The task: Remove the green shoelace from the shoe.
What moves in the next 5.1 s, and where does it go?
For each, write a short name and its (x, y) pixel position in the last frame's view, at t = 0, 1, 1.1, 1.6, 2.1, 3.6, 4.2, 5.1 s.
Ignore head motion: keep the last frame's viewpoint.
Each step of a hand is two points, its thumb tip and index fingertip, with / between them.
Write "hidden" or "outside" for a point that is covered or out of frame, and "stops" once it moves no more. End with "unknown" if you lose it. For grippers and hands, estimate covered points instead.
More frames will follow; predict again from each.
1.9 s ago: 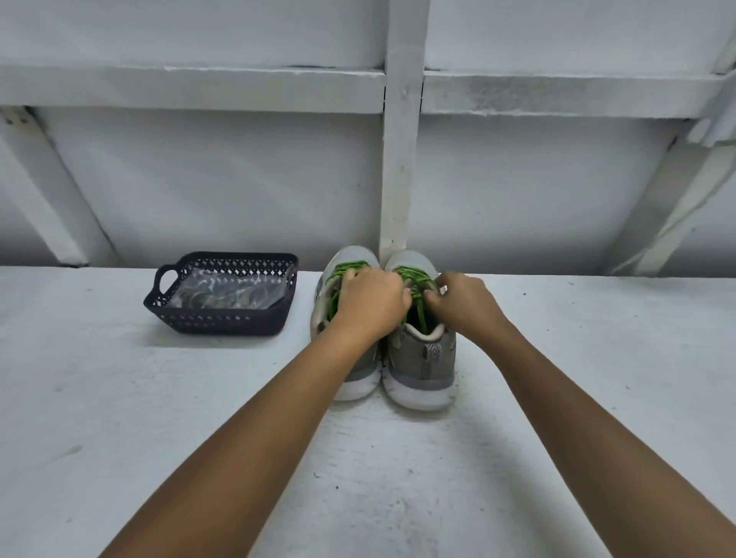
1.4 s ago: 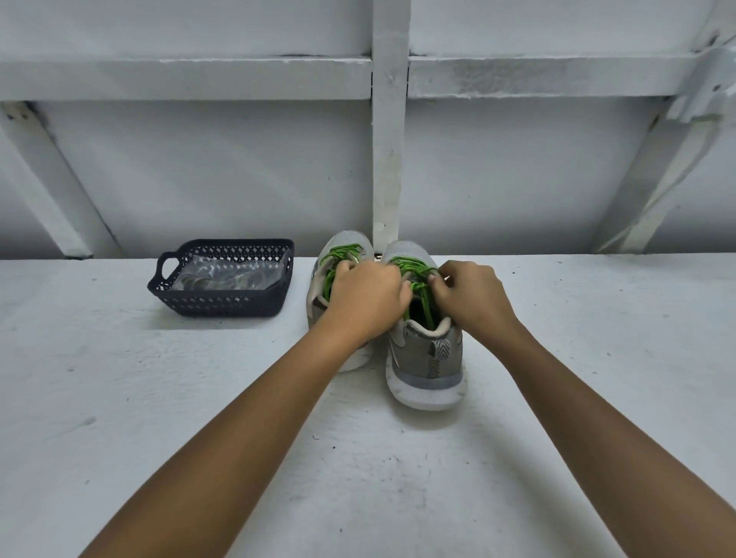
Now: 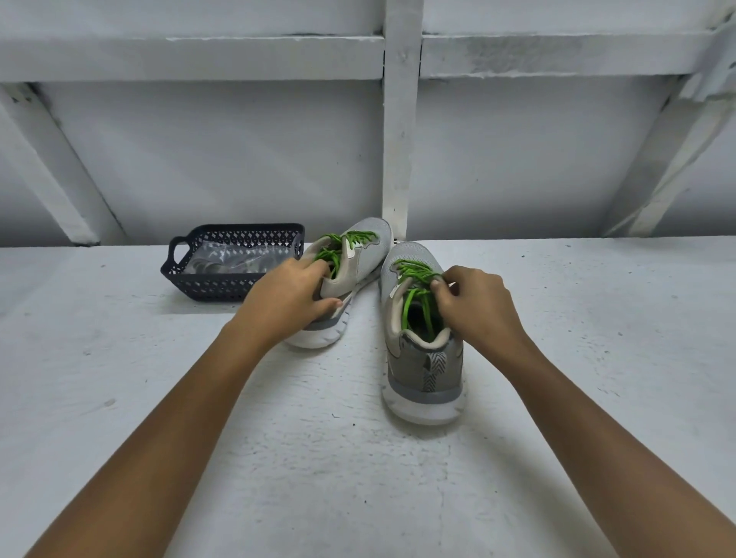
green shoelace: (417, 290) (407, 291) (404, 288) (404, 296) (409, 299) (407, 278) (401, 285) (423, 272)
left hand: (344, 296)/(327, 274) (387, 277)/(389, 285) (378, 268)/(382, 278) (328, 338)/(330, 346) (405, 297)/(395, 290) (402, 256)/(405, 264) (352, 285)/(380, 275) (398, 276)/(398, 279)
right hand: (437, 273)/(440, 283) (427, 296)/(415, 283) (427, 297)/(415, 283) (427, 296)/(414, 283) (425, 295)/(416, 285) (423, 259)/(420, 255) (437, 259)/(439, 261) (477, 245)/(467, 242)

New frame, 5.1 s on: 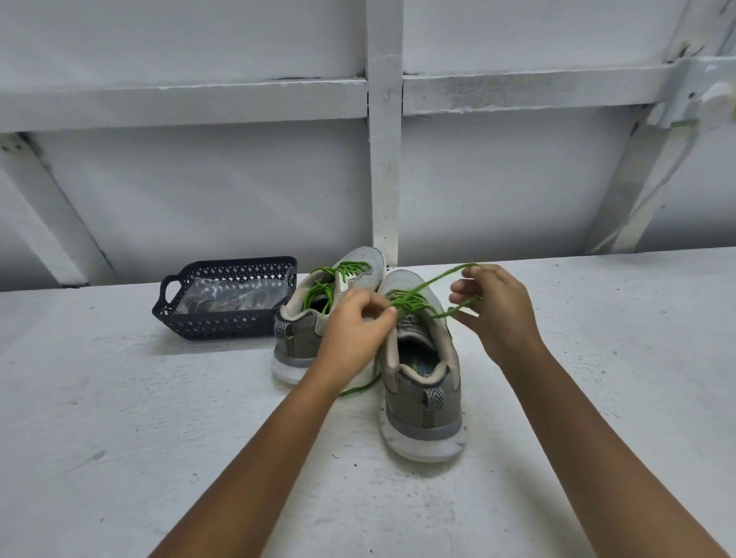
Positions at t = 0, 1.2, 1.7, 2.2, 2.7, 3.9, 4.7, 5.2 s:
green shoelace: (416, 303) (411, 309) (409, 311) (414, 310) (415, 315) (428, 315) (430, 315) (422, 316)
left hand: (392, 308)/(392, 312) (369, 304)/(360, 304) (352, 323)/(330, 313) (405, 349)/(390, 314) (408, 353)/(400, 324) (398, 359)/(394, 324) stops
right hand: (467, 274)/(458, 272) (485, 265)/(468, 272) (428, 308)/(426, 307) (442, 294)/(443, 301) (442, 317)/(440, 322) (496, 293)/(483, 305) (473, 302)/(468, 311) (460, 307)/(456, 318)

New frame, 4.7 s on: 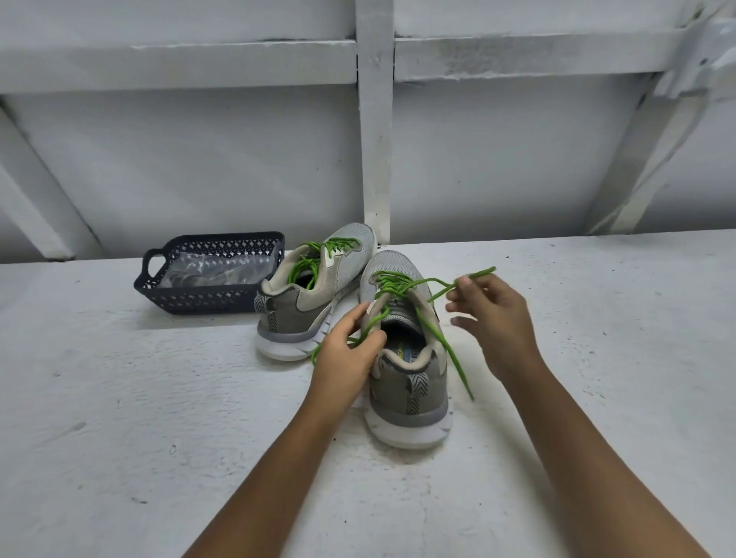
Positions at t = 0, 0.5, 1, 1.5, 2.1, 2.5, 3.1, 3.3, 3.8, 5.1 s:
green shoelace: (415, 291) (407, 292) (406, 289) (398, 287) (393, 286) (389, 286) (386, 284) (394, 287) (381, 286) (383, 284)
left hand: (383, 334)/(377, 299) (385, 331)/(378, 300) (381, 335)/(379, 300) (370, 292)/(376, 294) (378, 255)/(381, 266) (384, 251)/(380, 254) (341, 229)/(331, 229) (380, 267)/(378, 269) (328, 255)/(327, 275) (318, 261)/(329, 263)
right hand: (460, 278)/(455, 287) (447, 284)/(442, 294) (440, 288)/(436, 303) (431, 289)/(426, 311) (420, 303)/(420, 306) stops

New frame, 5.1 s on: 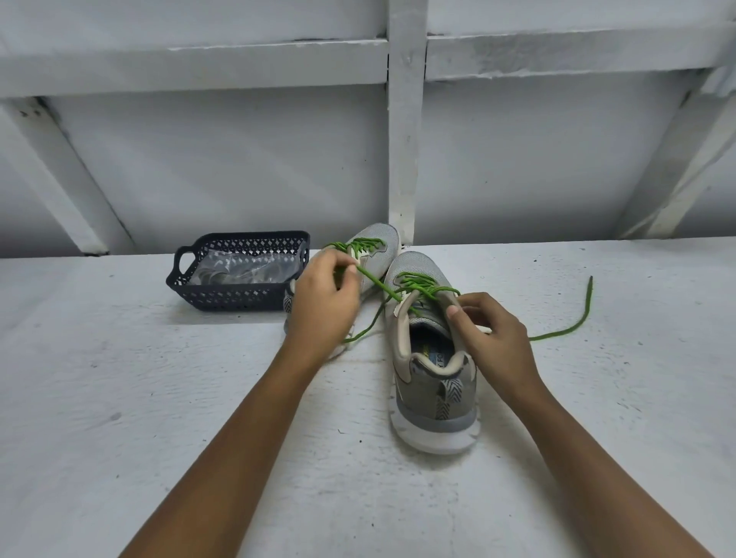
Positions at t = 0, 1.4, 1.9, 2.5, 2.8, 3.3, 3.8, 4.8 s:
grey sneaker with white sole: (430, 360) (429, 385) stops
green shoelace: (412, 288) (411, 306) (422, 305) (428, 318) (428, 315) (429, 312) (428, 311) (434, 310)
left hand: (347, 262)/(358, 265) (322, 308)/(303, 266) (414, 328)/(402, 290) (431, 361)/(409, 318) (423, 364)/(402, 312) (416, 362)/(402, 316) stops
right hand: (449, 305)/(450, 306) (446, 337)/(436, 322) (451, 299)/(445, 308) (457, 292)/(458, 312) (438, 311)/(440, 321) (454, 281)/(449, 315) (444, 288)/(440, 312) (443, 300)/(444, 318)

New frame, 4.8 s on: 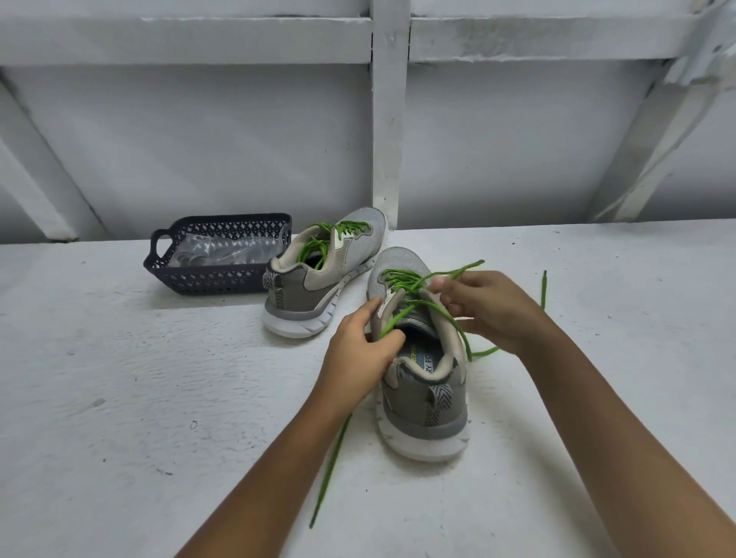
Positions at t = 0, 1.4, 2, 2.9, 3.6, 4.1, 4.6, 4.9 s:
green shoelace: (421, 288) (439, 289) (435, 285) (421, 287) (414, 283) (414, 282) (409, 282) (414, 285)
left hand: (401, 336)/(390, 297) (402, 335)/(390, 295) (403, 334)/(391, 294) (403, 286)/(406, 293) (391, 249)/(381, 255) (394, 275)/(398, 286) (360, 251)/(352, 233) (406, 285)/(385, 308)
right hand: (430, 277)/(431, 294) (474, 244)/(466, 256) (455, 268)/(448, 279) (432, 296)/(426, 294) (432, 297)/(426, 297) stops

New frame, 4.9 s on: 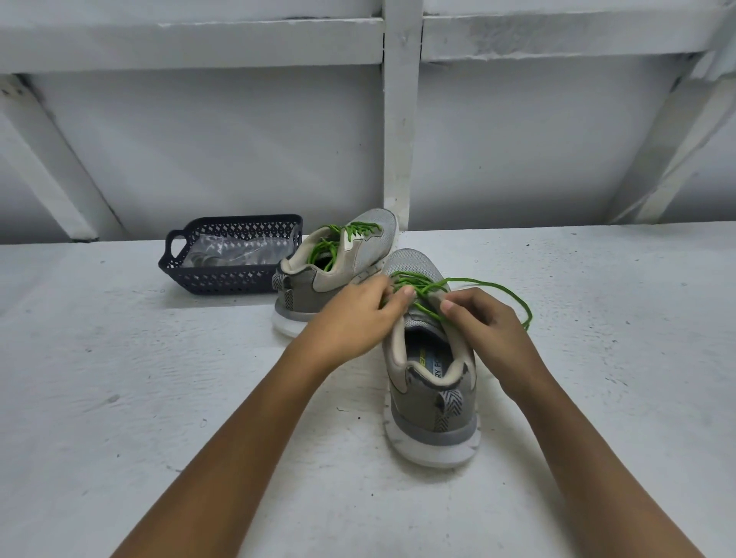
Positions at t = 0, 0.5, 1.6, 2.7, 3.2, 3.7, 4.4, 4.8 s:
left hand: (415, 287)/(393, 310) (389, 277)/(391, 268) (353, 266)/(371, 248) (387, 290)/(392, 272) (402, 293)/(403, 300) (414, 333)/(406, 272) (407, 334)/(413, 301) (406, 335)/(409, 300)
right hand: (441, 301)/(435, 304) (442, 301)/(435, 303) (442, 303)/(436, 303) (433, 291)/(439, 291) (449, 302)/(463, 333) (448, 269)/(449, 296) (430, 276)/(431, 292) (412, 268)/(418, 282)

